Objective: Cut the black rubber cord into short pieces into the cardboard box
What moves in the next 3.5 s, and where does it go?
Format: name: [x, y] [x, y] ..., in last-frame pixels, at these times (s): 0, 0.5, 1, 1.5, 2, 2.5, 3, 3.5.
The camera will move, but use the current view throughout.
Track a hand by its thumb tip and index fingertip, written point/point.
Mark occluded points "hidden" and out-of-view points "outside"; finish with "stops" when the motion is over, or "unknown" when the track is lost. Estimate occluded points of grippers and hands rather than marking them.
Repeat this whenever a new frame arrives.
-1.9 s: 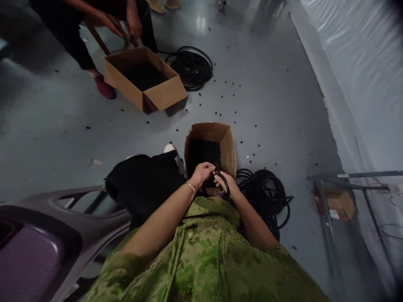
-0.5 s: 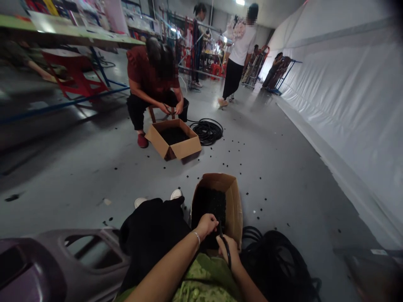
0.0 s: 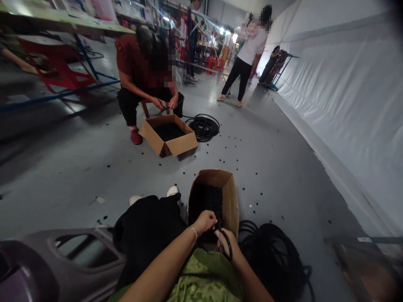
black scissors: [224, 235] [222, 235] [222, 236] [222, 238] [224, 232] [227, 231] [230, 214] [236, 208]
left hand: [217, 220]/[216, 222] [218, 220]/[216, 223] [215, 220]/[215, 222] [215, 219]/[215, 223] [219, 220]/[217, 221] [217, 212]/[216, 211] [225, 217]/[222, 214] [225, 212]/[218, 216]
right hand: [215, 230]/[215, 238] [214, 231]/[214, 237] [213, 231]/[214, 239] [213, 232]/[213, 240] [217, 230]/[216, 234] [219, 227]/[218, 228] [222, 213]/[223, 209] [227, 206]/[229, 203]

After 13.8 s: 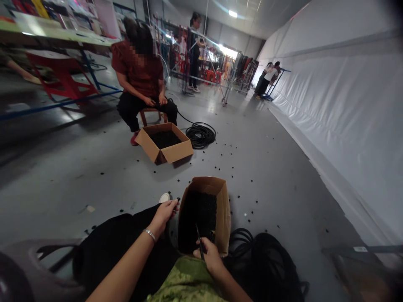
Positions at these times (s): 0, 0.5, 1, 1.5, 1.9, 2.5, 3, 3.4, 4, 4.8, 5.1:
black scissors: hidden [209, 241] [200, 228] [202, 230] [203, 232] [205, 235] [205, 236] [203, 237] [203, 237] [206, 235] [205, 234]
long black rubber cord: [173, 211] [182, 212] [188, 219] [192, 222] [193, 222] [192, 226] [194, 227] [193, 228] [193, 228] [195, 225] [195, 223]
left hand: [182, 198]/[178, 206] [189, 207]/[184, 214] [194, 213]/[191, 217] [196, 217]/[194, 222] [198, 218]/[196, 223] [198, 217]/[196, 221] [201, 222]/[196, 227] [201, 221]/[195, 226] [199, 223]/[196, 227] [198, 218]/[198, 222] [199, 219]/[198, 223]

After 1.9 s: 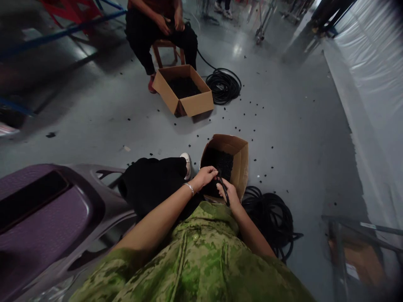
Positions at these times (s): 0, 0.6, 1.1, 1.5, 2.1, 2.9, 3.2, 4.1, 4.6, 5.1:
right hand: [217, 184]/[216, 178] [216, 186]/[217, 184] [216, 184]/[215, 183] [215, 186]/[214, 187] [215, 186]/[214, 188] [219, 188]/[218, 182] [217, 186]/[217, 180] [218, 187]/[216, 185] stops

